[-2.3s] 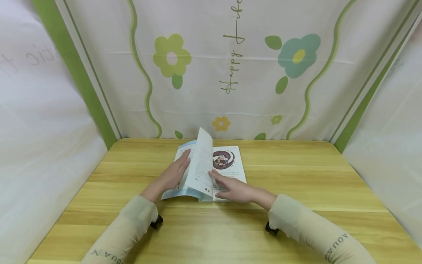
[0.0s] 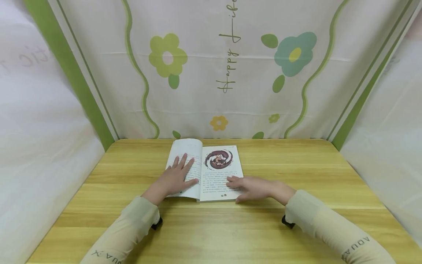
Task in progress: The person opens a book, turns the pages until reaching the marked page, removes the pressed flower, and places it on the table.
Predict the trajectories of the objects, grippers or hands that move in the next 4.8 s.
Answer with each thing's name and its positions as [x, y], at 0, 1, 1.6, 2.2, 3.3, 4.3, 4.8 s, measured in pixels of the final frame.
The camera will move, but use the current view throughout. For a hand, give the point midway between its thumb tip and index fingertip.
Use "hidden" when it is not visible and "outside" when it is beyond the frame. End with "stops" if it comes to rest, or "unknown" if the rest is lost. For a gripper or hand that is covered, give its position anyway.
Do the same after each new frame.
left hand: [195, 170] [198, 175] [198, 175] [198, 175] [194, 159] [200, 166] unknown
right hand: [231, 195] [236, 191] [238, 183] [234, 163] [212, 179] [202, 190] [211, 189]

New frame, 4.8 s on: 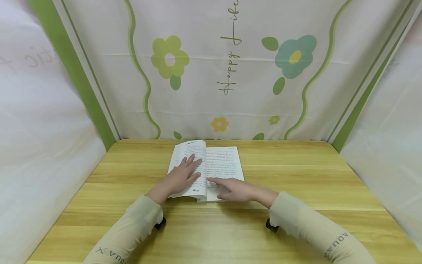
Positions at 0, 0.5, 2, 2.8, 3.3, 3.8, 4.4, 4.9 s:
right hand: [212, 189] [225, 195] [239, 195] [237, 191] [238, 177] [238, 161] [225, 166] [214, 175]

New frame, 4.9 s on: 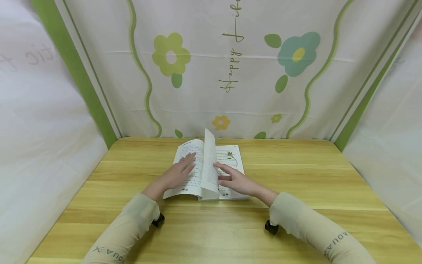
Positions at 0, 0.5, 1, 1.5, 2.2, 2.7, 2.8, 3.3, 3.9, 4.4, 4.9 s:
left hand: [194, 158] [195, 154] [202, 164] [203, 167] [199, 167] [199, 169] [200, 169] [203, 173] unknown
right hand: [215, 174] [206, 186] [202, 190] [202, 191] [217, 181] [228, 170] [229, 169] [236, 162] [238, 160] [234, 163] [236, 164]

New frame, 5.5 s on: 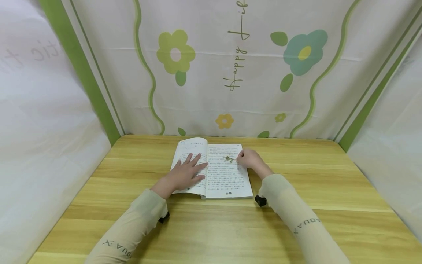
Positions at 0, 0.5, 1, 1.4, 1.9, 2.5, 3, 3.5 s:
pressed flower sprig: [230, 159] [231, 160] [237, 152] [241, 151] [254, 151] [266, 152] [274, 156] [273, 158]
right hand: [241, 160] [239, 161] [240, 160] [243, 159] [256, 159] [269, 160] [277, 162] [277, 163]

